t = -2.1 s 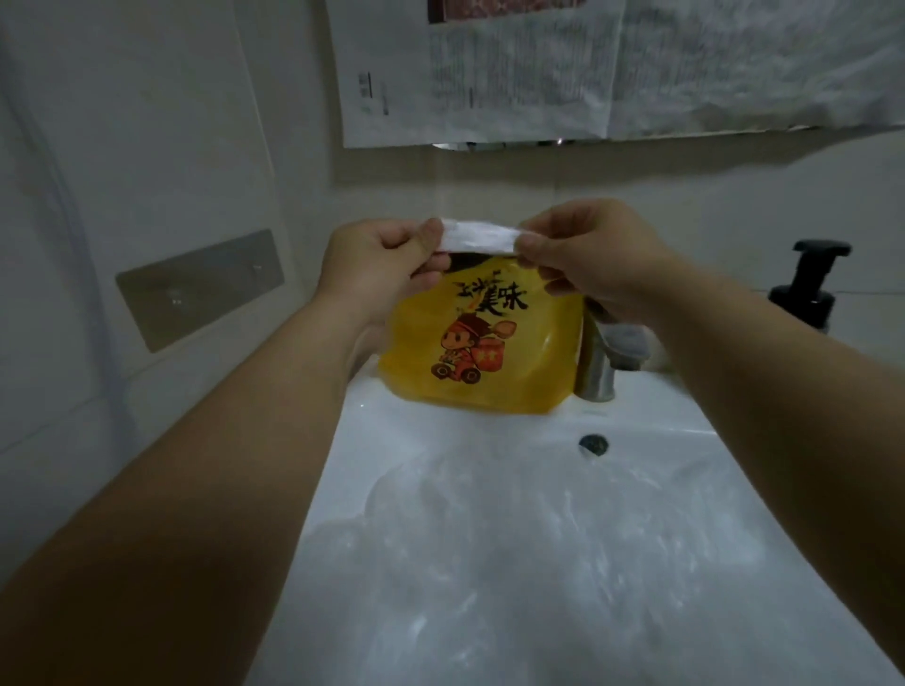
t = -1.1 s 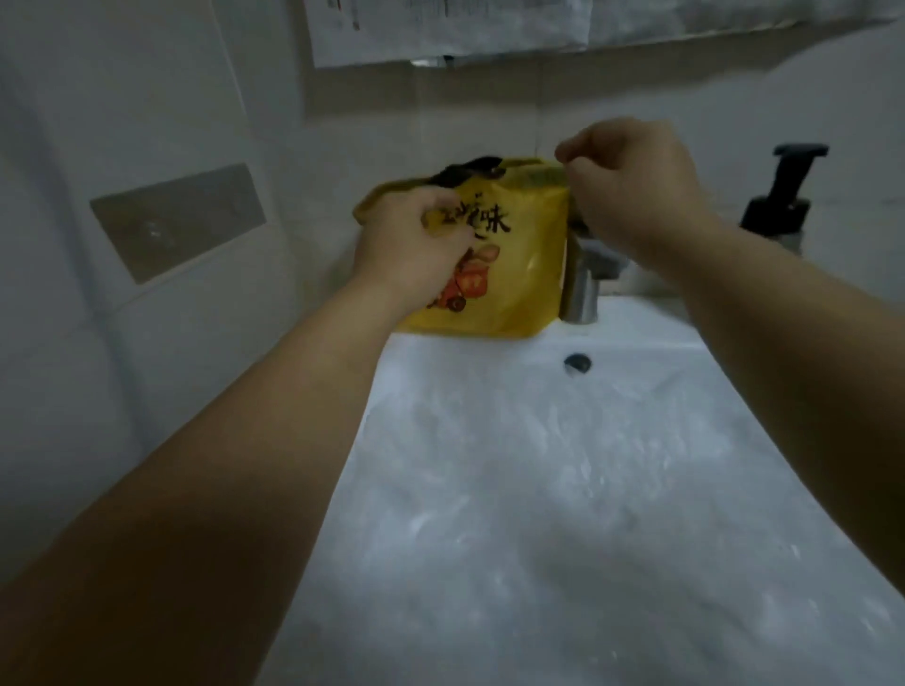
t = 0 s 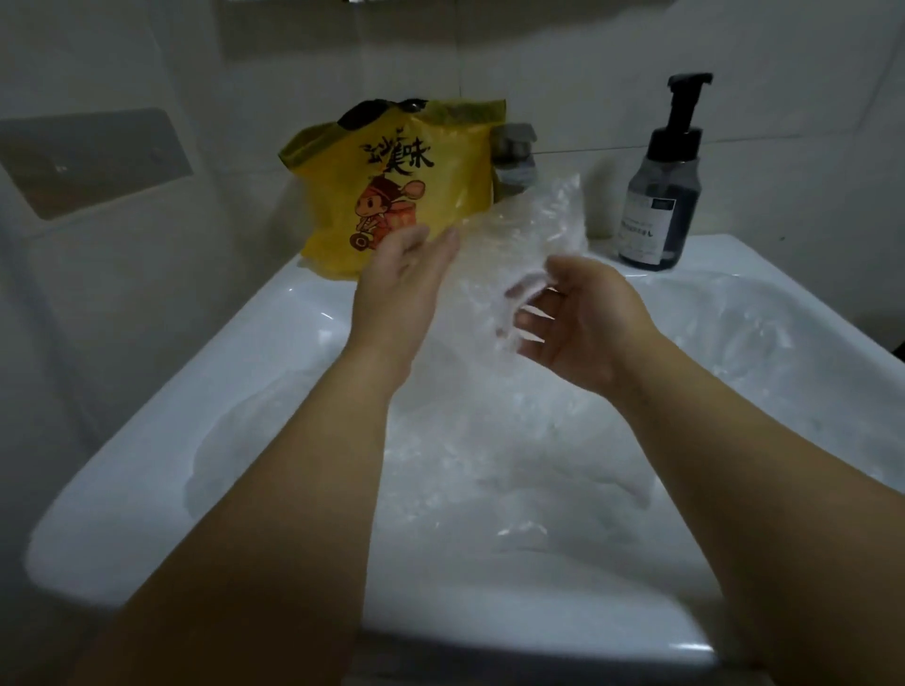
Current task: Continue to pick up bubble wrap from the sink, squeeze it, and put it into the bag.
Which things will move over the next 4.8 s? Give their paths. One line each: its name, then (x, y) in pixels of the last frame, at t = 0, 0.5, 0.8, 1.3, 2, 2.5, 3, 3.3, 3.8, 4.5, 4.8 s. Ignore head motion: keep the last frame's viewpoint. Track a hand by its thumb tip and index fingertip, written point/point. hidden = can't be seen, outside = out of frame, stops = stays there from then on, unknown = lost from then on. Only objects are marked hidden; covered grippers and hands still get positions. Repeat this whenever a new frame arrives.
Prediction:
clear plastic wrap: (502, 269) (507, 282) (505, 284) (466, 303) (465, 306) (475, 314) (478, 321) (492, 315) (479, 296) (494, 329) (498, 334)
left hand: (454, 222)/(438, 216) (492, 287)/(479, 267) (504, 273)/(501, 301) (441, 246)/(451, 240) (469, 273)/(491, 267) (461, 264)/(472, 254) (470, 252)/(479, 297) (480, 289)/(486, 296) (406, 234)/(438, 245) (430, 282)/(428, 273) (416, 301)/(433, 277)
right hand: (535, 265)/(519, 280) (520, 285)/(520, 291) (523, 252)/(515, 259) (502, 263)/(525, 247) (476, 293)/(473, 284) (509, 234)/(481, 236) (489, 281)/(501, 241) (536, 233)/(518, 240) (524, 238)/(508, 256) (578, 259)/(559, 301) (570, 292)/(566, 263)

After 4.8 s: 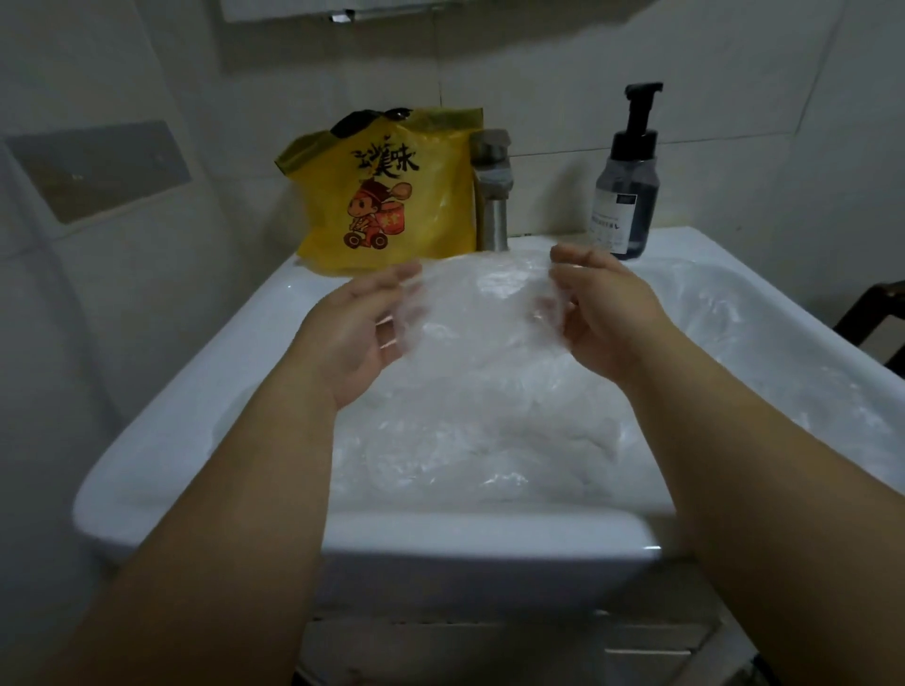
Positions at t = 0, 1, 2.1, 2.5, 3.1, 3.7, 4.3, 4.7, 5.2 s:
clear plastic wrap: (481, 314) (468, 288) (500, 241) (491, 256) (474, 343) (421, 315) (460, 296) (473, 290) (446, 312)
left hand: (408, 287)/(422, 265) (383, 272)/(390, 284) (489, 329)/(484, 319) (487, 356)/(487, 351) (472, 308)/(483, 308) (406, 298)/(413, 299) (455, 331)/(472, 281) (444, 299)/(470, 275) (423, 272)/(432, 274)
right hand: (542, 275)/(537, 249) (547, 241)/(538, 247) (498, 253)/(486, 248) (445, 280)/(417, 310) (475, 266)/(439, 291) (430, 362)/(411, 265) (448, 275)/(473, 272) (462, 276)/(477, 266) (440, 320)/(438, 316)

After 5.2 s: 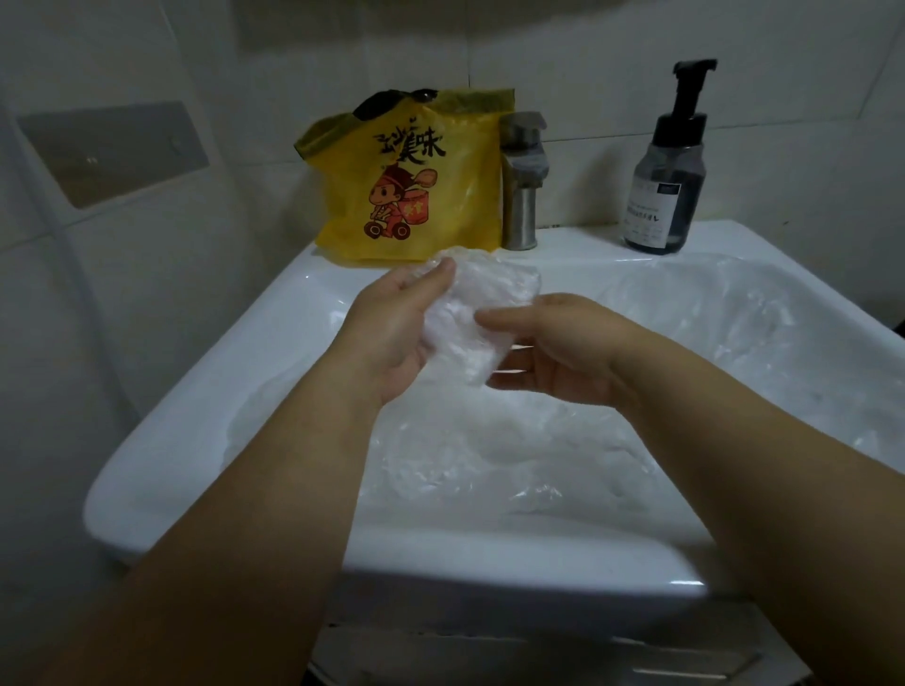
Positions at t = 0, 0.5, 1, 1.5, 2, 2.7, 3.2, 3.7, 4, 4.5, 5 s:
clear plastic wrap: (474, 308) (489, 303) (498, 301) (508, 314) (484, 298) (462, 284) (477, 282) (486, 279) (487, 280) (485, 291) (482, 297)
left hand: (450, 266)/(459, 267) (463, 301)/(473, 297) (465, 311)/(479, 286) (469, 318)/(486, 309) (466, 302)/(449, 266) (458, 249)/(477, 256) (445, 267)/(440, 252) (438, 269)/(463, 255) (455, 270)/(472, 267) (482, 299)/(475, 271) (478, 294)/(470, 288)
right hand: (469, 318)/(465, 313) (495, 301)/(478, 297) (518, 298)/(510, 277) (539, 293)/(528, 277) (506, 308)/(512, 266) (475, 305)/(473, 310) (516, 279)/(521, 260) (515, 281)/(523, 263) (527, 276)/(503, 265) (501, 300)/(490, 280) (505, 287)/(503, 283)

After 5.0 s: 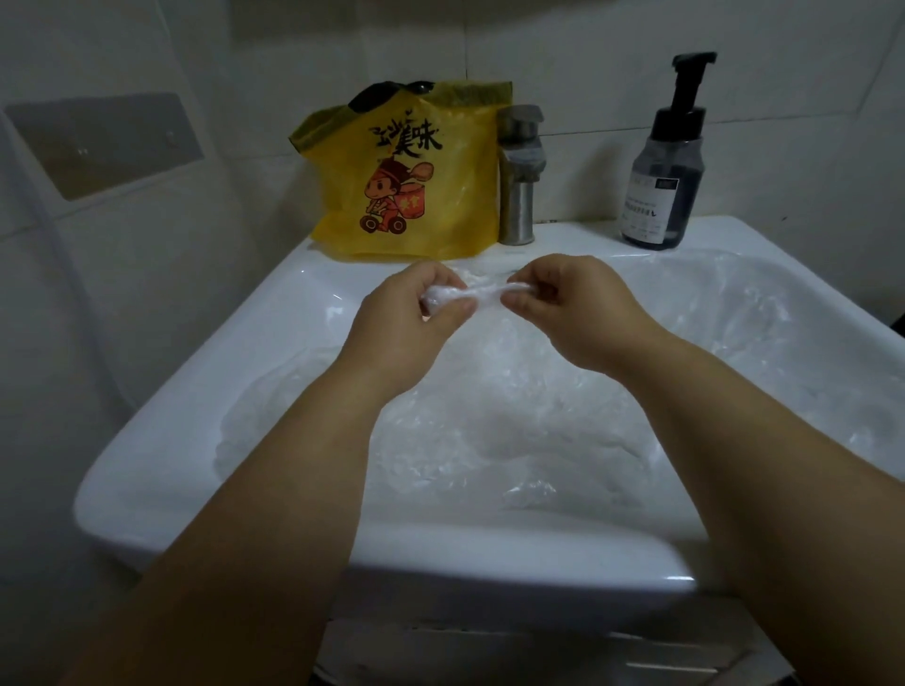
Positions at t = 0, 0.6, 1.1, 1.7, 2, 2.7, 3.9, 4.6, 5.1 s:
clear plastic wrap: (478, 291) (484, 299) (486, 297) (481, 296) (481, 294) (430, 275) (446, 152) (391, 58) hidden
left hand: (473, 289)/(466, 282) (468, 290)/(468, 299) (465, 299)/(479, 284) (466, 274)/(472, 288) (467, 294)/(456, 273) (470, 253)/(514, 287) (385, 139)/(388, 138) (363, 43)/(363, 28) (383, 26)/(398, 35)
right hand: (501, 281)/(499, 278) (512, 285)/(508, 298) (518, 295)/(506, 286) (515, 278)/(498, 293) (509, 314)/(491, 298) (461, 311)/(470, 345) (509, 144)/(503, 172) (447, 26)/(447, 33) (451, 41)/(451, 43)

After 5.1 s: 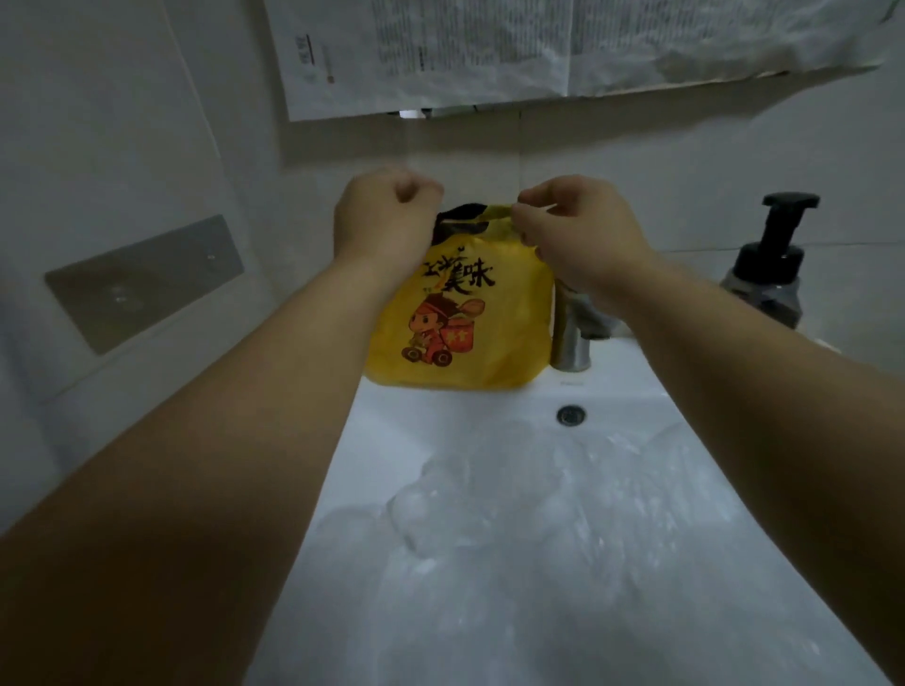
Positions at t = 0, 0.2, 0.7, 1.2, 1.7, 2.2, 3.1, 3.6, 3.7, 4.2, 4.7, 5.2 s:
clear plastic wrap: hidden hidden (556, 473) (554, 457) (551, 485) (560, 456) (587, 462) (571, 455) (578, 466) (524, 428) (528, 442) (543, 449)
left hand: (439, 183)/(455, 193) (502, 321)/(513, 333) (547, 473)/(543, 476) (547, 433)/(538, 451) (540, 431)/(539, 420) (529, 434)/(557, 406) (503, 402)/(522, 412) (554, 399)/(524, 378) (603, 471)/(541, 409) (494, 397)/(494, 373) (513, 410)/(541, 402) (504, 397)/(497, 376)
right hand: (514, 199)/(512, 194) (543, 328)/(540, 348) (559, 534)/(570, 454) (607, 418)/(603, 397) (569, 450)/(564, 418) (582, 412)/(559, 412) (693, 373)/(674, 367) (637, 382)/(603, 391) (612, 397)/(575, 416) (579, 458)/(574, 430) (573, 487)/(539, 401) (614, 441)/(610, 434)

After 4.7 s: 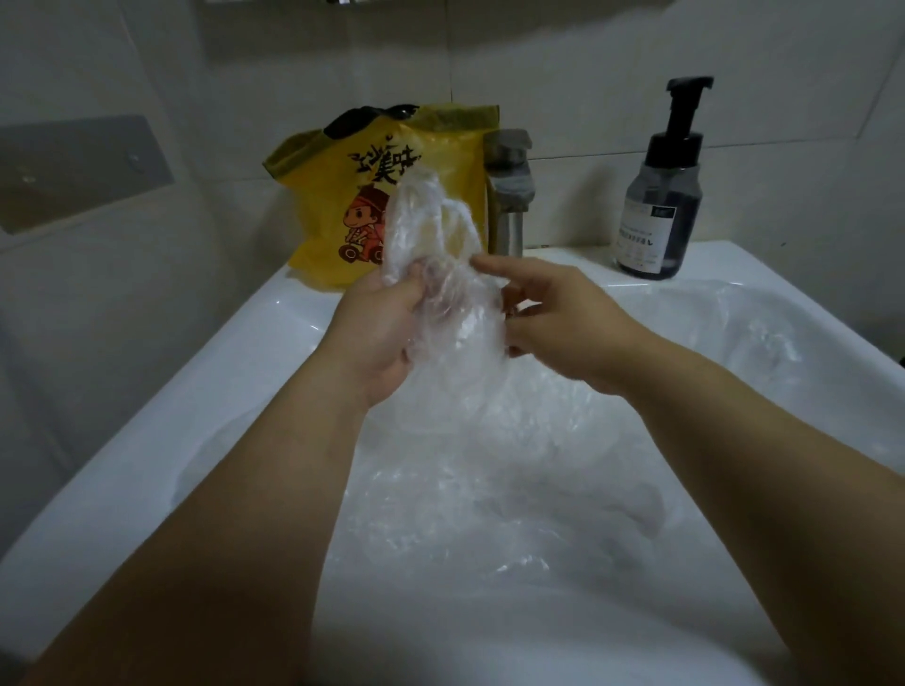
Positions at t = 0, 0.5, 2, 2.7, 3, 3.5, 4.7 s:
clear plastic wrap: (450, 294) (463, 300) (525, 331) (463, 276) (504, 365) (500, 359) (484, 361)
left hand: (436, 267)/(461, 257) (426, 252)/(424, 244) (484, 320)/(482, 329) (424, 271)/(424, 297) (463, 342)/(477, 363) (401, 325)/(411, 321) (386, 298)/(397, 334)
right hand: (489, 330)/(458, 255) (524, 285)/(517, 271) (563, 243)/(568, 253) (553, 259)/(545, 288) (563, 294)/(543, 318) (608, 323)/(617, 289) (581, 318)/(566, 313)

